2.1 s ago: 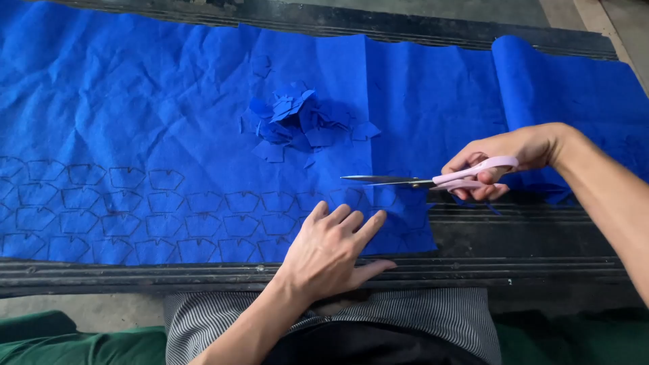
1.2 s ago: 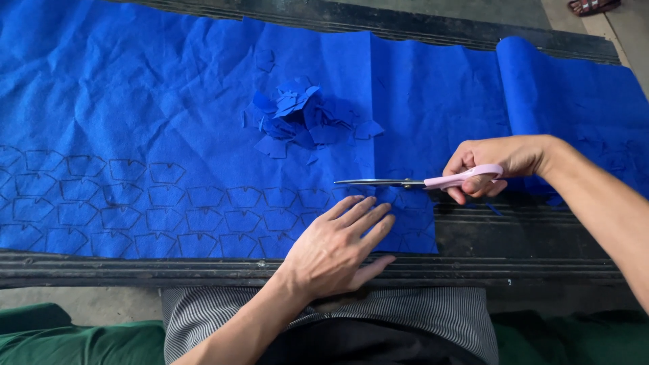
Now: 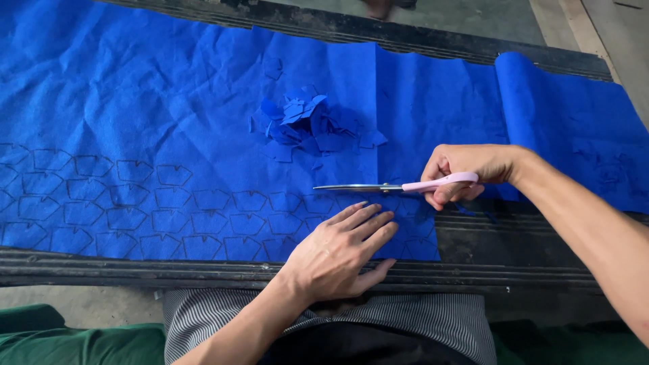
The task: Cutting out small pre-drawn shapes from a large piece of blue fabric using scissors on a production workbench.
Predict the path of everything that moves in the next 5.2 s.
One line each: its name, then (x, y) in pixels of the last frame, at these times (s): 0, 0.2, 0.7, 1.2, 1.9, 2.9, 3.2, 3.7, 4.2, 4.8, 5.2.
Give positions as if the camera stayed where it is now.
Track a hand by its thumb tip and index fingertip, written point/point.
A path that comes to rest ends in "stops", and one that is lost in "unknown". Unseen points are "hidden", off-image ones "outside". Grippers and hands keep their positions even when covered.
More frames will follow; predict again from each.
pink-handled scissors: (396, 188) (389, 186) (376, 186) (362, 184) (347, 182) (323, 187) (320, 190) (308, 184) (295, 185) (282, 182) (281, 182)
left hand: (394, 261)/(395, 227) (393, 262)/(396, 227) (392, 264)/(398, 227) (392, 262)/(395, 229) (392, 262)/(395, 229) (376, 253)/(393, 226) stops
right hand: (432, 210)/(441, 209) (426, 207)/(432, 209) (403, 206)/(419, 206) (393, 204)/(407, 197) (379, 201)/(394, 193) (346, 211)/(372, 207) (344, 214)/(369, 212) (332, 204)/(359, 205) (315, 203)/(347, 202) (302, 203)/(334, 199) (302, 202)/(334, 199)

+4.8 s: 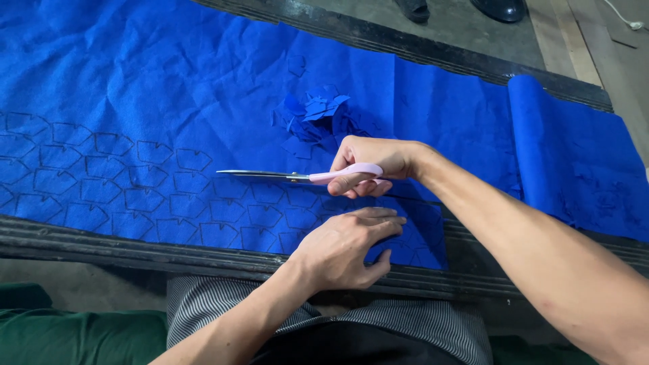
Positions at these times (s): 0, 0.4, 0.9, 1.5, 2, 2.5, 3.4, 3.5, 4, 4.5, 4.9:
pink-handled scissors: (303, 177) (302, 177) (302, 179) (344, 180) (452, 174) (494, 180) (476, 157) (468, 152) (458, 155) (471, 149) (483, 165)
left hand: (387, 253)/(403, 232) (387, 253)/(401, 230) (386, 253)/(403, 231) (394, 248)/(404, 232) (401, 243)/(410, 235) (410, 231)/(422, 220) (411, 204)/(397, 191) (412, 209)/(400, 196) (409, 209)/(401, 196) (405, 205)/(399, 192) (391, 191)/(389, 178)
right hand: (322, 200)/(352, 199) (322, 199)/(352, 199) (321, 199)/(353, 199) (376, 214)/(391, 207) (437, 220)/(443, 223) (463, 210)/(465, 227) (433, 199)/(459, 197) (422, 200)/(450, 198) (424, 192)/(445, 192) (441, 191)/(450, 188) (445, 201)/(455, 201)

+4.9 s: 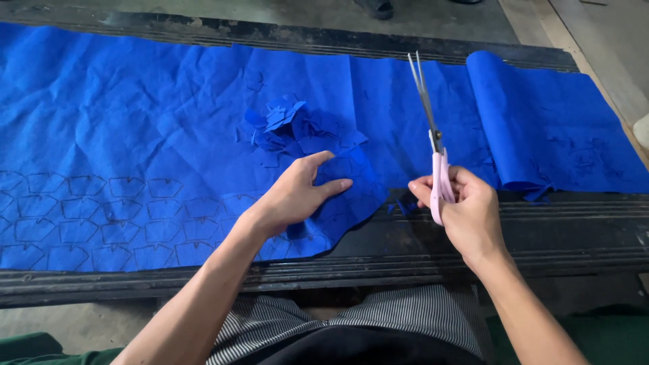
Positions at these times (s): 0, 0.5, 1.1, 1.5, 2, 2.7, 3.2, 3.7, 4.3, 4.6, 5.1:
pink-handled scissors: (437, 144) (428, 179) (440, 185) (421, 199) (398, 221) (395, 236) (389, 225) (390, 224) (393, 225) (395, 226) (398, 228)
left hand: (353, 184)/(352, 172) (336, 168)/(342, 165) (343, 179)/(340, 154) (335, 168)/(334, 161) (331, 166)/(328, 164) (330, 168)/(331, 165) (349, 185)/(339, 189) (350, 186)/(339, 190) (352, 188)/(335, 193) (352, 189)/(340, 193) (352, 189)/(348, 189)
right hand: (408, 185)/(418, 184) (408, 231)/(455, 228) (426, 240)/(474, 227) (430, 237)/(414, 235) (413, 248)/(407, 263) (442, 264)/(398, 281) (427, 255)/(392, 267) (432, 254)/(390, 267) (434, 258)/(405, 270) (431, 260)/(410, 271) (430, 260)/(415, 272)

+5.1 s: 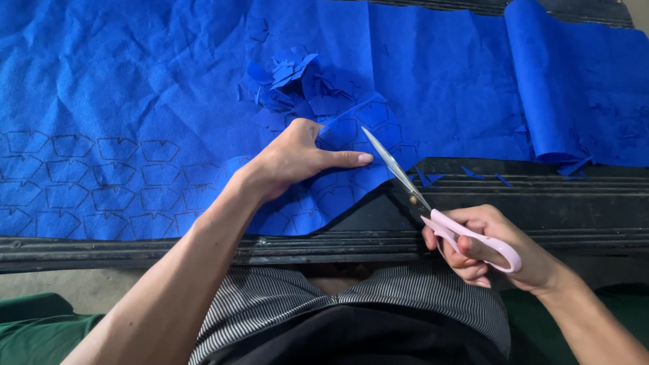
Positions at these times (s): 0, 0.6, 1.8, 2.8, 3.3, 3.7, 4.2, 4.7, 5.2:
pink-handled scissors: (419, 204) (420, 206) (416, 204) (420, 206) (419, 204) (416, 203) (415, 202) (414, 192) (415, 185)
left hand: (371, 158)/(364, 159) (371, 158)/(365, 142) (369, 151)/(357, 160) (366, 150)/(362, 161) (367, 151)/(363, 162) (367, 150)/(363, 161) (368, 151)/(360, 166) (364, 140)/(364, 148) (361, 132)/(355, 130)
right hand: (458, 241)/(435, 251) (458, 244)/(438, 254) (439, 240)/(428, 253) (443, 244)/(431, 256) (439, 243)/(432, 253) (432, 236)/(423, 252) (441, 243)/(430, 250) (429, 229)/(426, 238) (438, 218)/(423, 230)

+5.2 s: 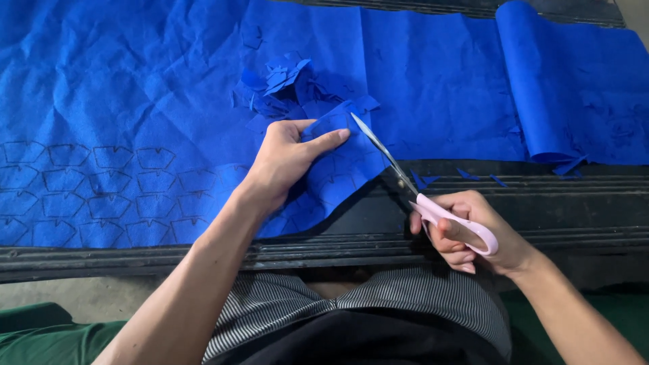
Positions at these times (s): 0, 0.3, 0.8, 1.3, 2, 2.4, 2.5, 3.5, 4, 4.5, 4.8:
pink-handled scissors: (409, 187) (408, 188) (408, 189) (407, 190) (406, 191) (405, 193) (406, 194) (426, 170) (415, 151) (419, 160) (420, 142)
small rectangular blue fabric piece: hidden hidden hidden hidden hidden hidden hidden (353, 132) (356, 135) (353, 132) (353, 152)
left hand: (355, 136)/(349, 134) (353, 145)/(348, 143) (348, 145)/(344, 149) (355, 143)/(353, 147) (357, 143)/(354, 148) (357, 145)/(355, 149) (359, 145)/(358, 150) (380, 136)/(324, 167) (361, 156)/(355, 119) (356, 132)/(353, 116) (353, 155)/(333, 123)
right hand: (432, 220)/(419, 232) (434, 221)/(415, 235) (428, 219)/(415, 233) (422, 222)/(419, 237) (418, 225)/(421, 238) (412, 230)/(422, 241) (418, 231)/(421, 239) (445, 211)/(436, 220) (383, 200)/(417, 196) (384, 203)/(425, 205) (387, 181)/(424, 194)

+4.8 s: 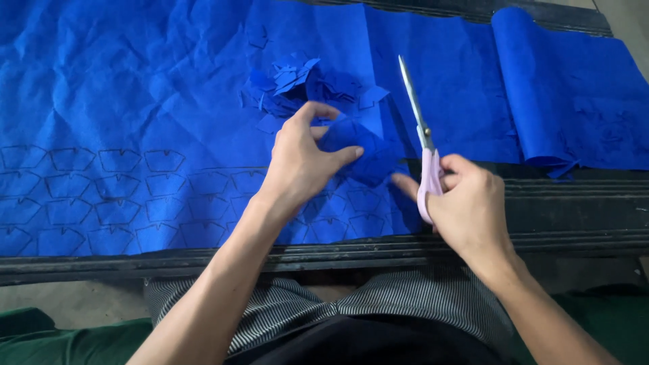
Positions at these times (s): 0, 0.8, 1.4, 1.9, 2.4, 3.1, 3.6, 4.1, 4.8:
pink-handled scissors: (426, 140) (431, 102) (419, 89) (387, 157) (376, 158) (382, 154) (385, 153) (385, 156) (387, 159)
small rectangular blue fabric piece: (360, 150) (337, 148) (339, 105) (341, 78) (336, 80) (351, 83) (355, 87) (356, 95) (358, 94)
left hand: (360, 154)/(339, 121) (332, 143)/(322, 129) (335, 106)/(325, 103) (342, 77)/(332, 87) (350, 82)/(332, 94) (364, 88)/(350, 101) (368, 90)/(354, 104) (369, 95)/(346, 112) (371, 97)/(357, 105)
right hand: (394, 179)/(430, 191) (410, 141)/(438, 131) (386, 129)/(393, 129) (390, 191)/(369, 203) (375, 192)/(356, 204) (388, 187)/(361, 198) (406, 184)/(360, 200) (402, 188)/(364, 207) (397, 193)/(367, 212)

